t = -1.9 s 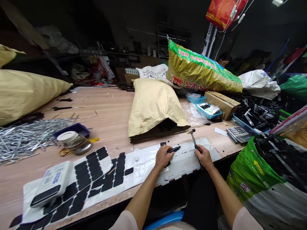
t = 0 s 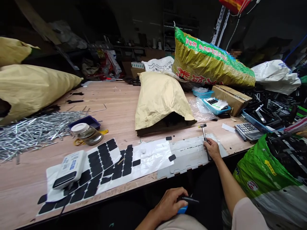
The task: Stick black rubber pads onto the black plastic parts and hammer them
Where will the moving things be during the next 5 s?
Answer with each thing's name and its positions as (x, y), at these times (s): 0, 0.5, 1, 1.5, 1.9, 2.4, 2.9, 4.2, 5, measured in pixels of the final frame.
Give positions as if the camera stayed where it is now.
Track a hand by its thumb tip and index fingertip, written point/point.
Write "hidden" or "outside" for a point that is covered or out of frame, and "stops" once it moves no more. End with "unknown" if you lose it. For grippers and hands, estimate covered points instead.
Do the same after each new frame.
black plastic part: hidden hidden hidden (173, 135) (182, 145) stops
left hand: (186, 200)/(187, 197) (189, 184)/(190, 178) (170, 123)/(167, 123) (174, 136)/(173, 135) (181, 146)/(180, 144) stops

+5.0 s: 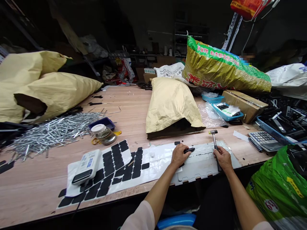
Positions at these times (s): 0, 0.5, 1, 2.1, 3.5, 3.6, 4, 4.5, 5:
small hammer: (216, 147) (216, 148) (216, 145) (202, 157) (215, 146) stops
black plastic part: (189, 150) (189, 150) (189, 149) (189, 150) (193, 214) hidden hidden hidden hidden
left hand: (189, 152)/(189, 150) (189, 152)/(189, 150) (189, 151)/(189, 149) (189, 152)/(190, 150) (196, 223)/(197, 215) (204, 200)/(204, 198) (185, 127)/(183, 125) (183, 130)/(181, 129) (186, 152)/(187, 149)
right hand: (213, 149)/(214, 148) (214, 149)/(214, 147) (215, 149)/(214, 147) (204, 164)/(203, 158) (214, 148)/(213, 146) stops

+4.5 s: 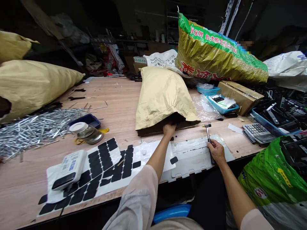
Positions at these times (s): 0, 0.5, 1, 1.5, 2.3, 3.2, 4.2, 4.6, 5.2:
small hammer: (209, 140) (209, 140) (209, 140) (194, 153) (205, 140) stops
black plastic part: hidden (181, 146) (181, 145) (181, 144) (181, 146) (180, 193) hidden hidden hidden
left hand: (176, 125)/(174, 123) (180, 147)/(181, 144) (181, 147)/(181, 144) (182, 147)/(182, 144) (181, 147)/(182, 145) (180, 198)/(181, 191) (181, 123)/(179, 121) (179, 126)/(177, 125) (178, 146)/(179, 143)
right hand: (208, 142)/(207, 140) (208, 142)/(207, 140) (207, 143)/(206, 140) (197, 162)/(195, 155) (204, 144)/(204, 141) stops

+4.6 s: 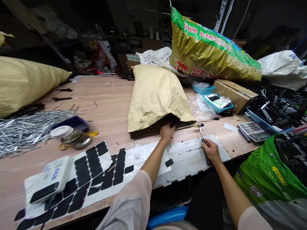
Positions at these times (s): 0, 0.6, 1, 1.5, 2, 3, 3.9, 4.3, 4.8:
small hammer: (203, 140) (203, 141) (203, 140) (205, 142) (190, 154) (209, 143) stops
left hand: (174, 127)/(172, 125) (174, 147)/(174, 144) (175, 147)/(175, 143) (175, 148)/(176, 145) (176, 147)/(176, 145) (175, 148)/(176, 145) (189, 202)/(192, 190) (180, 121)/(180, 122) (175, 131)/(174, 130)
right hand: (202, 143)/(201, 141) (202, 143)/(201, 141) (202, 143)/(201, 141) (203, 147)/(203, 143) (192, 163)/(190, 156) (206, 145)/(207, 142) stops

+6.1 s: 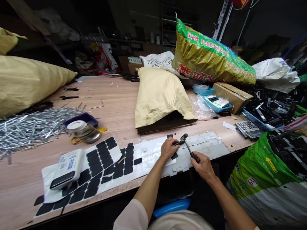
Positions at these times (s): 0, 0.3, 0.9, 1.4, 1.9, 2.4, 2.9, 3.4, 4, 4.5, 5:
small hammer: (190, 150) (187, 152) (209, 134) (209, 135) (208, 134) (208, 135) (207, 134) (208, 134) (207, 134) (208, 134) (206, 137)
tan sack of black plastic parts: (162, 100) (162, 100) (162, 100) (162, 100) (162, 100) (163, 98) (163, 96) (167, 104) (162, 102) (162, 102) (162, 106)
black plastic part: (178, 143) (177, 144) (180, 142) (183, 186) (182, 197) hidden hidden hidden hidden hidden hidden
black plastic part: hidden hidden hidden hidden hidden hidden hidden hidden (203, 129) (203, 129) (201, 140)
left hand: (178, 145)/(178, 143) (178, 146)/(179, 143) (179, 145)/(179, 142) (181, 190)/(183, 185) (185, 207)/(186, 201) (160, 122)/(152, 111) (155, 102)/(157, 104) (163, 123)/(158, 126) (161, 105)/(158, 109) (164, 116)/(153, 106) (155, 144)/(137, 138)
right hand: (192, 158)/(190, 152) (190, 160)/(188, 154) (207, 136)/(207, 135) (207, 136)/(206, 135) (207, 136)/(206, 135) (206, 136)/(206, 135) (206, 136)/(205, 135) (206, 135)/(205, 135) (206, 136)/(205, 135) (207, 135)/(206, 135) (205, 137)/(203, 137)

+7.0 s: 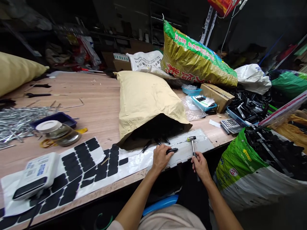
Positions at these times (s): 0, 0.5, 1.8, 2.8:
left hand: (172, 152)/(172, 149) (173, 149)/(173, 146) (173, 150)/(173, 147) (170, 194)/(174, 186)
right hand: (193, 156)/(193, 154) (192, 162)/(192, 155) (190, 160)/(190, 153) (198, 156)/(199, 148)

